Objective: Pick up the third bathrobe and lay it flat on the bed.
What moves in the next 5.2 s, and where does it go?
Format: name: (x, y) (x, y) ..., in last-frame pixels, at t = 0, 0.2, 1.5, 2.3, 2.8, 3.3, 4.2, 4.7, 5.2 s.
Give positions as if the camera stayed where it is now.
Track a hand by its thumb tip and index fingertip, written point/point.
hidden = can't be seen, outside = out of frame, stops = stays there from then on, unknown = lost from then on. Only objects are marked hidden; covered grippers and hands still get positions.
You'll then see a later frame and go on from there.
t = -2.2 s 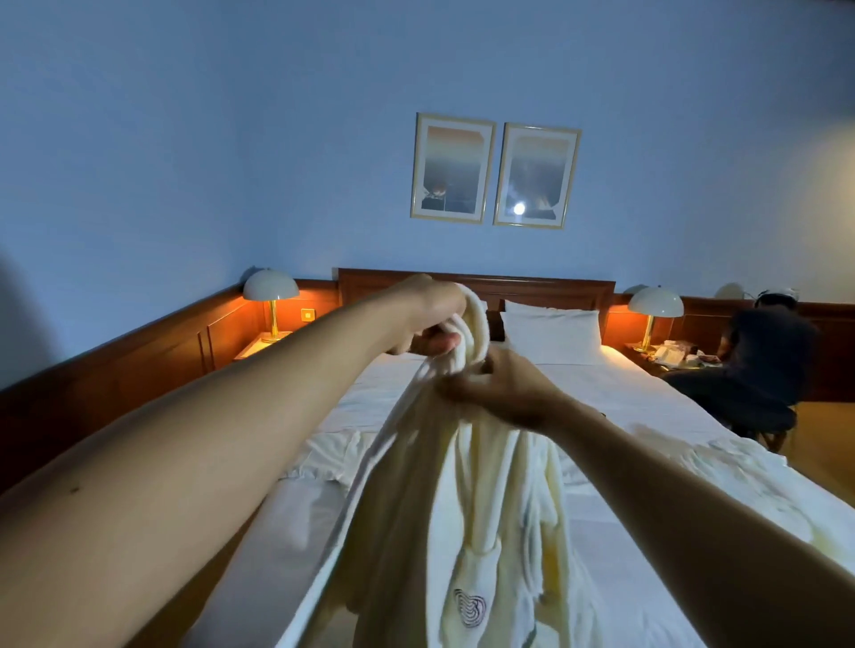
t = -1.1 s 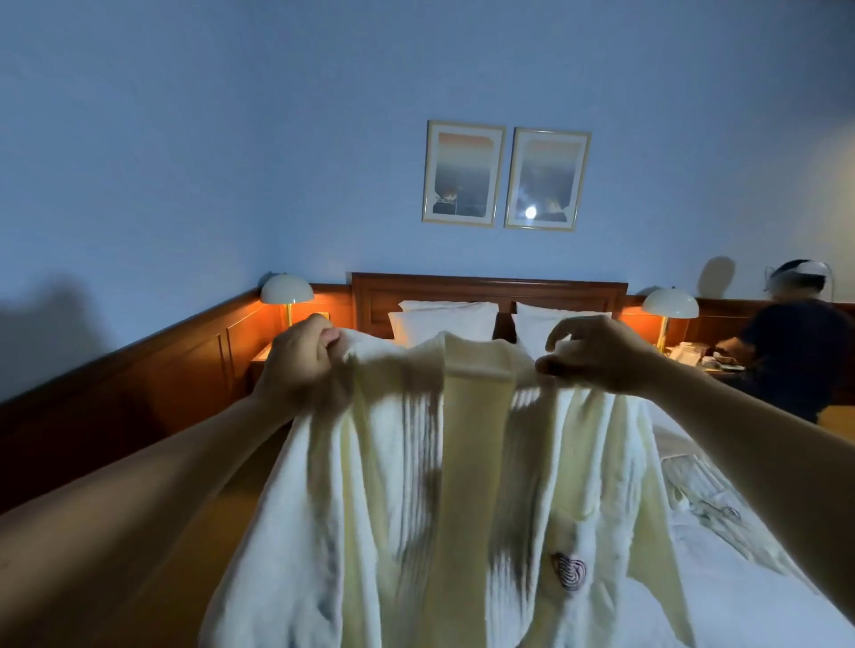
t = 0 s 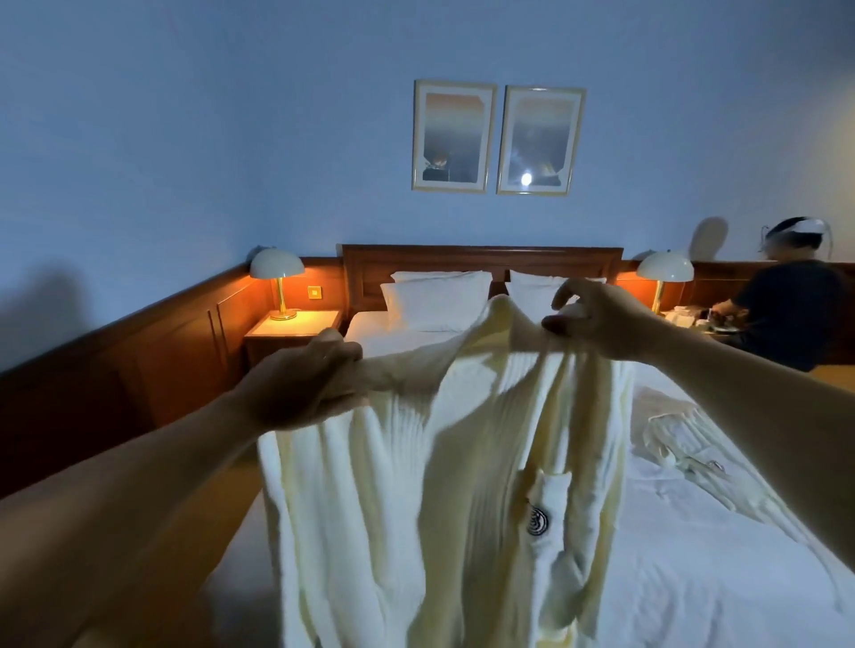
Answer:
white bathrobe with round logo: (448, 534) (445, 537) (435, 521) (421, 526) (421, 521) (423, 510) (438, 536) (462, 525) (500, 493)
left hand: (363, 393)/(360, 358) (356, 367)/(373, 344) (298, 309)/(314, 317) (326, 317)/(313, 321) (325, 309)/(322, 314) (326, 280)/(329, 285) (353, 378)/(323, 363) (369, 350)/(358, 372) (384, 328)/(371, 339)
right hand: (544, 325)/(554, 316) (535, 350)/(544, 341) (551, 316)/(536, 313) (522, 333)/(523, 340) (528, 320)/(517, 320) (538, 327)/(516, 327) (521, 357)/(531, 364) (551, 328)/(544, 330) (593, 306)/(591, 312)

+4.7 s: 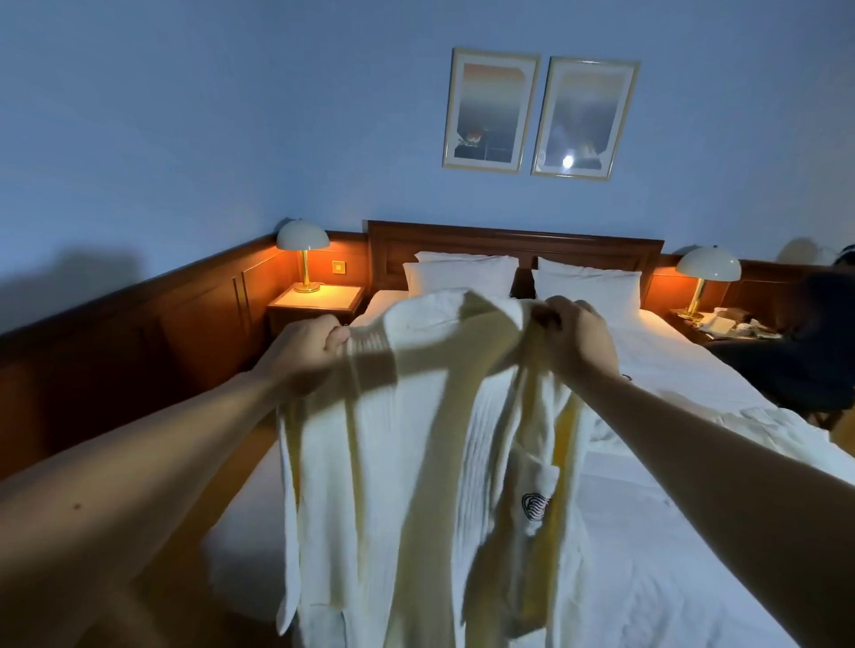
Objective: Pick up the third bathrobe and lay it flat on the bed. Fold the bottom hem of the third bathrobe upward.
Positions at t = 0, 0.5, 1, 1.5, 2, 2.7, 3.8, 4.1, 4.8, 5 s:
white bathrobe with round logo: (427, 514) (475, 486) (480, 502) (486, 509) (494, 483) (456, 359) (435, 430) (431, 435) (418, 429) (417, 432)
left hand: (350, 327)/(337, 349) (372, 305)/(358, 316) (370, 317)/(353, 328) (379, 344)/(357, 349) (380, 304)/(360, 317) (410, 231)/(385, 245) (359, 438)/(364, 442) (379, 449)/(369, 449) (385, 448)/(380, 449) (374, 445)/(375, 447)
right hand: (546, 318)/(540, 321) (598, 299)/(596, 304) (590, 328)/(599, 343) (594, 341)/(603, 356) (603, 325)/(609, 335) (537, 246)/(543, 252) (403, 442)/(423, 427) (391, 455)/(400, 440) (392, 428)/(395, 446) (390, 442)/(389, 453)

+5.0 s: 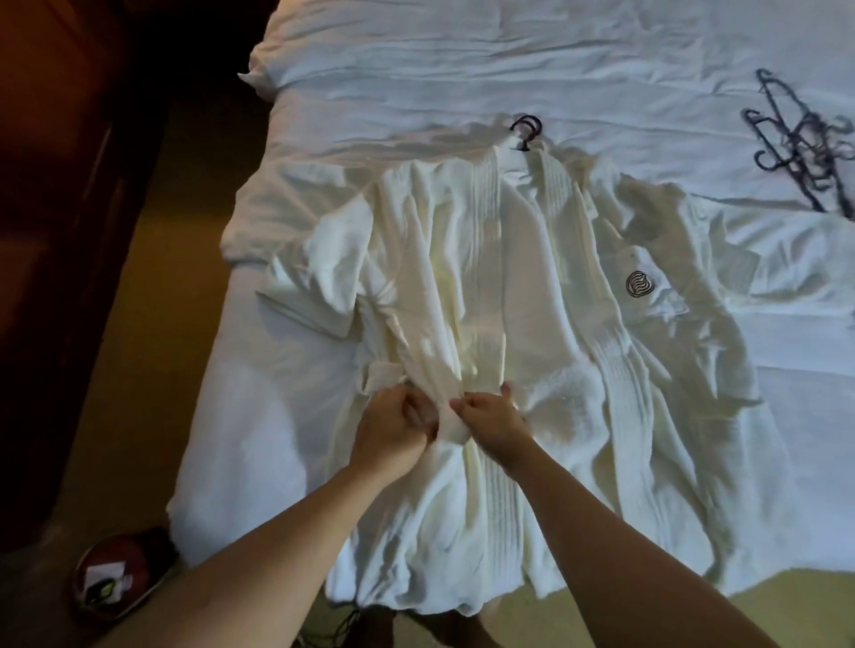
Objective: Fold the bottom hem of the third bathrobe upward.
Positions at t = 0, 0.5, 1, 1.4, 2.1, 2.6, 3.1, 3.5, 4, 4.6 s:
white bathrobe with round logo: (508, 367) (500, 367) (503, 371) (500, 376) (508, 378) (514, 384) (515, 388) (536, 421) (535, 435) (538, 421)
left hand: (423, 411)/(423, 409) (390, 382)/(382, 395) (365, 452)/(363, 456) (274, 316)/(266, 314) (195, 319)/(159, 278) (400, 435)/(390, 430) (379, 488)/(406, 494) (381, 521)/(389, 513) (356, 566)/(345, 571) (391, 546)/(376, 539)
right hand: (452, 395)/(448, 401) (431, 387)/(433, 397) (409, 417)/(427, 395) (409, 421)/(434, 399) (442, 427)/(448, 411) (480, 461)/(499, 458) (493, 555)/(499, 543) (592, 546)/(596, 548) (583, 596)/(587, 592) (566, 579)/(573, 551)

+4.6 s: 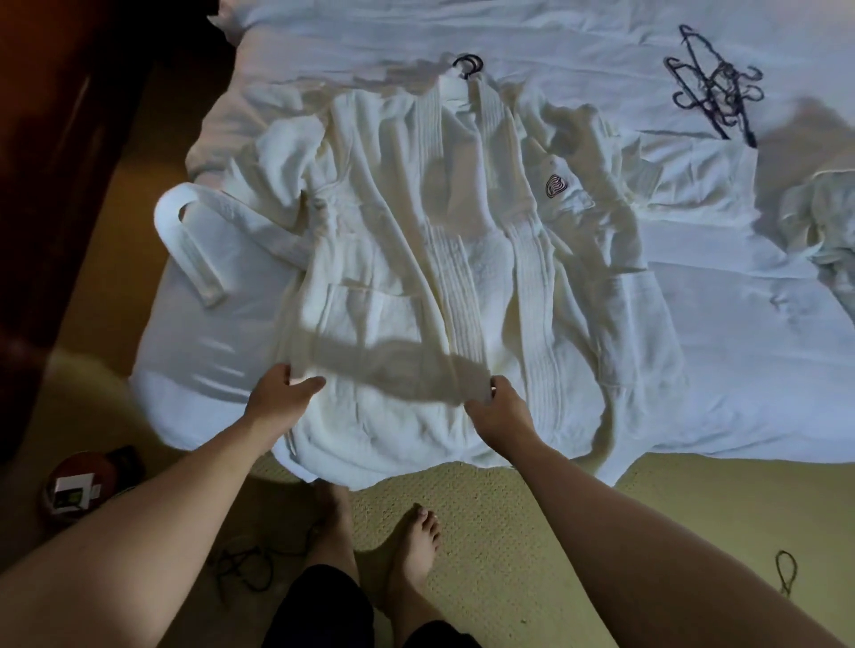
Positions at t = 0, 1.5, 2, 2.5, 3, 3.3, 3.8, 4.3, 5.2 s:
white bathrobe with round logo: (454, 281) (446, 251) (447, 250) (460, 256) (460, 256) (460, 256) (453, 234) (458, 235) (444, 224)
left hand: (321, 375)/(310, 377) (332, 193)/(319, 208) (305, 195)/(284, 195) (229, 260)/(228, 250) (78, 299)/(93, 295) (138, 250)/(151, 246) (237, 172)/(239, 165) (315, 161)/(317, 148) (283, 136)/(302, 139)
right hand: (470, 400)/(482, 387) (457, 194)/(464, 198) (466, 209)/(471, 206) (302, 253)/(304, 233) (218, 299)/(232, 265) (251, 264)/(274, 229) (282, 207)/(326, 197) (298, 205)/(341, 218) (278, 167)/(312, 185)

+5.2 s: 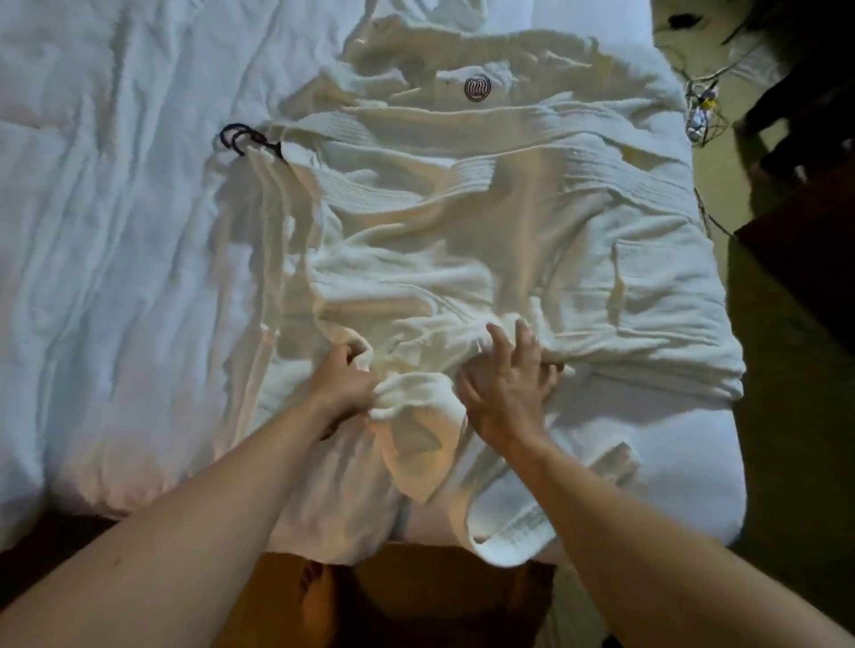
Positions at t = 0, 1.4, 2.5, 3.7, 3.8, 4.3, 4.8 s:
white bathrobe with round logo: (514, 200) (506, 211) (515, 209) (523, 213) (520, 212) (518, 214) (502, 213)
left hand: (387, 376)/(372, 360) (249, 448)/(252, 462) (300, 362)/(292, 372) (306, 167)/(301, 168) (317, 166)/(295, 154) (302, 189)/(294, 216) (306, 230)/(292, 247)
right hand: (457, 375)/(485, 330) (391, 487)/(377, 497) (414, 439)/(429, 439) (474, 247)/(502, 219) (472, 251)/(502, 223) (453, 272)/(478, 245) (519, 279)/(524, 263)

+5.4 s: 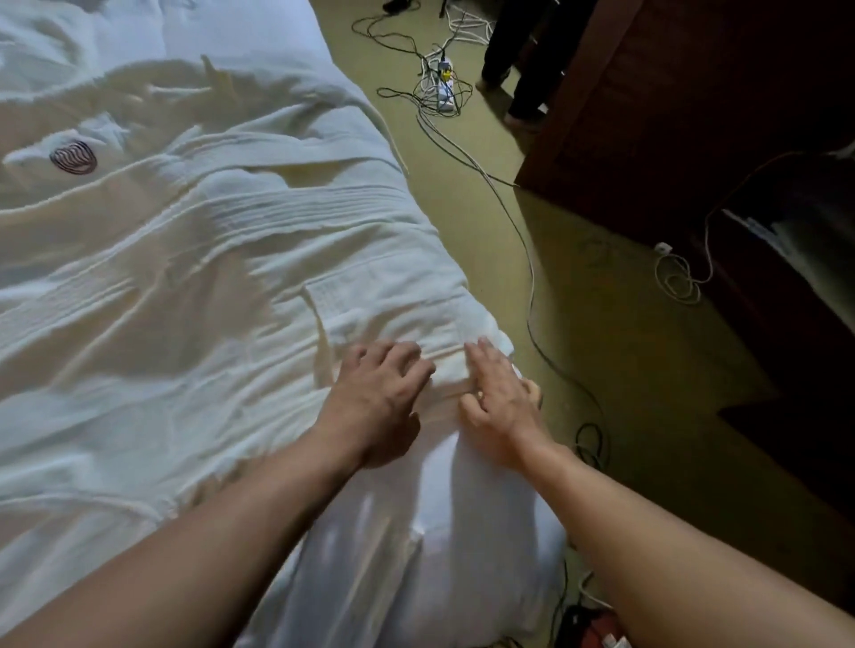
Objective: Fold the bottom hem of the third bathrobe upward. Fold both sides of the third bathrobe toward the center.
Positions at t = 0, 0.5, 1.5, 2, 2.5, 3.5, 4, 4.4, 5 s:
white bathrobe with round logo: (167, 267) (226, 256) (276, 217) (283, 231) (279, 216) (273, 198) (289, 192) (271, 163) (231, 141)
left hand: (407, 420)/(421, 380) (471, 372)/(454, 362) (486, 338)/(489, 338) (493, 376)/(503, 335) (493, 332)/(462, 311) (356, 152)/(337, 140) (404, 188)/(384, 187) (322, 125)/(307, 132) (213, 98)/(180, 101)
right hand: (469, 395)/(465, 340) (504, 357)/(486, 335) (531, 333)/(526, 321) (568, 362)/(552, 331) (543, 358)/(515, 335) (406, 168)/(388, 145) (464, 198)/(427, 191) (311, 51)/(282, 43) (261, 47)/(254, 71)

